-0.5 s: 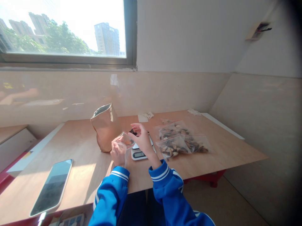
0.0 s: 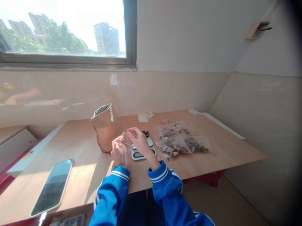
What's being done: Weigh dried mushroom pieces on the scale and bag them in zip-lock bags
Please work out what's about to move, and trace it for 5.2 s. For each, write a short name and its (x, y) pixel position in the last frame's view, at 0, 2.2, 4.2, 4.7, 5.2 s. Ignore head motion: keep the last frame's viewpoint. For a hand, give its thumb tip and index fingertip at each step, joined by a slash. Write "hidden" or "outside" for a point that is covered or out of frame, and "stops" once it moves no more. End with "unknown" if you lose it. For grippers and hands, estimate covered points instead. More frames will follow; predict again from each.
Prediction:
clear zip-lock bag: (123, 144) (123, 146) (124, 149) stops
small bunch of dried mushroom pieces: (146, 134) (146, 134) (132, 144) (130, 145) hidden
right hand: (128, 133)/(127, 132) (127, 136)/(125, 134) (128, 149)/(124, 141) (130, 149)/(123, 140) (135, 135)/(127, 134)

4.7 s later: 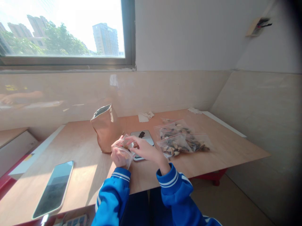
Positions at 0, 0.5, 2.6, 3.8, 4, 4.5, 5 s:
clear zip-lock bag: (125, 151) (124, 151) (129, 150) (144, 159) (144, 159) (145, 160) (146, 161)
left hand: (116, 147)/(122, 141) (115, 147)/(121, 141) (118, 151)/(118, 140) (128, 153)/(129, 150) (128, 153)/(128, 151) (128, 154)/(128, 152) (129, 154)/(130, 155)
right hand: (131, 150)/(123, 140) (135, 135)/(127, 134) (138, 153)/(140, 143) (160, 149)/(154, 147) (159, 149)/(155, 148) (163, 148)/(159, 147) (163, 148)/(160, 148)

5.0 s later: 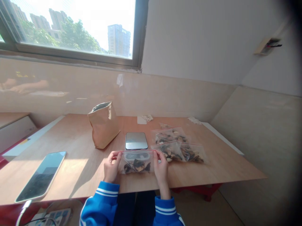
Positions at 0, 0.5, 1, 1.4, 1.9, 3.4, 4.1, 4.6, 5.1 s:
left hand: (121, 153)/(122, 154) (124, 155)/(124, 155) (124, 154)/(124, 153) (126, 155)/(127, 154) (124, 156)/(124, 156) (127, 158)/(127, 157) (127, 158)/(127, 158) (129, 158)/(130, 158) (129, 159)/(130, 159)
right hand: (155, 153)/(153, 152) (153, 153)/(152, 152) (152, 154)/(151, 153) (152, 154)/(151, 153) (150, 155)/(148, 154) (145, 156)/(144, 154) (146, 156)/(145, 155) (143, 158)/(141, 156) (140, 159)/(140, 160)

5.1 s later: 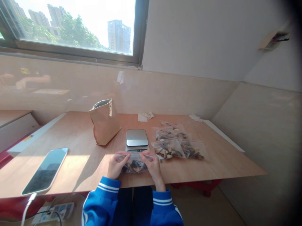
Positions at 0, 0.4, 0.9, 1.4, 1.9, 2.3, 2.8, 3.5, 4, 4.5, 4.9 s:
clear zip-lock bag: (134, 163) (134, 163) (134, 164) (134, 164) (133, 165) (132, 164) (131, 162) (130, 161) (159, 156) (169, 155) (167, 153)
left hand: (130, 155)/(131, 155) (130, 156)/(131, 155) (132, 157)/(132, 157) (131, 157)/(132, 157) (132, 157)/(132, 157) (131, 157)/(131, 157) (125, 153)/(127, 156) (110, 151)/(124, 154) (108, 151)/(127, 153) (111, 150)/(128, 155) (113, 150)/(128, 156)
right hand: (141, 155)/(141, 156) (141, 155)/(139, 155) (138, 157)/(136, 157) (137, 156)/(136, 156) (134, 157)/(133, 157) (136, 155)/(134, 156) (138, 152)/(134, 157) (148, 148)/(133, 155) (176, 144)/(164, 154) (181, 143)/(188, 140) (165, 148)/(164, 144)

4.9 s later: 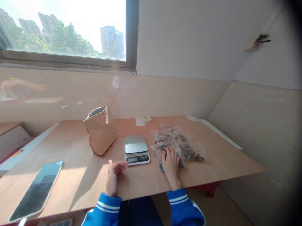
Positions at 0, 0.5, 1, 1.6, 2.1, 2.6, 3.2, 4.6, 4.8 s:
clear zip-lock bag: (168, 158) (166, 155) (166, 155) (166, 155) (166, 155) (166, 155) (165, 156) (130, 191) (130, 175)
brown kraft paper pouch: (101, 131) (101, 131) (105, 129) (108, 130) (109, 132) (110, 133) stops
left hand: (111, 160)/(128, 164) (101, 159)/(86, 157) (101, 147)/(97, 144) (100, 148)/(95, 141) (100, 151)/(93, 144) (100, 150)/(97, 145) (98, 160)/(87, 154) unknown
right hand: (165, 153)/(164, 148) (164, 150)/(163, 147) (164, 151)/(162, 148) (164, 151)/(162, 148) (164, 151)/(162, 148) (164, 151)/(162, 148) (166, 151)/(165, 151) (136, 155)/(131, 164) (140, 154)/(138, 163)

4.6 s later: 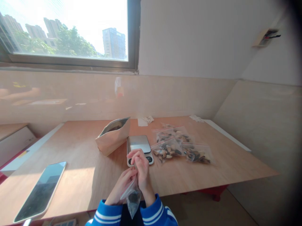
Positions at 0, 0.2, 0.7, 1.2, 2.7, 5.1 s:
clear zip-lock bag: (133, 195) (133, 177) (128, 172) (128, 174) (137, 167) (130, 168)
right hand: (138, 157)/(134, 166) (143, 156)/(141, 165) (123, 171)/(130, 176) (129, 166)/(132, 176) (154, 155)/(153, 167) (132, 168)/(124, 165)

